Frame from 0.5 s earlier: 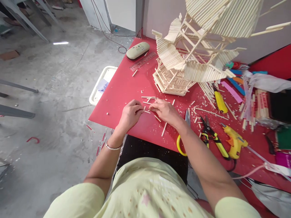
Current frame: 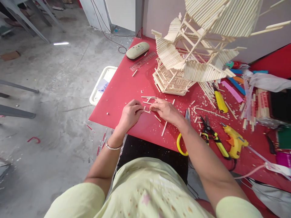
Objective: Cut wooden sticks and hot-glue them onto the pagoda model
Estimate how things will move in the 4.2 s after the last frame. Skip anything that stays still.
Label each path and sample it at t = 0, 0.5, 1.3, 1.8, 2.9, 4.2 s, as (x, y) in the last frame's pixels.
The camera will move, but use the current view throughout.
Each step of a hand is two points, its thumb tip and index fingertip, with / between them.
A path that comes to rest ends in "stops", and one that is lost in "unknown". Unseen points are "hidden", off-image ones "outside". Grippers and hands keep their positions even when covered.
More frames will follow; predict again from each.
right hand: (153, 109)/(150, 111) (153, 108)/(150, 111) (154, 105)/(154, 106) (156, 107)/(155, 109) (155, 108)/(155, 109) (154, 107)/(153, 108)

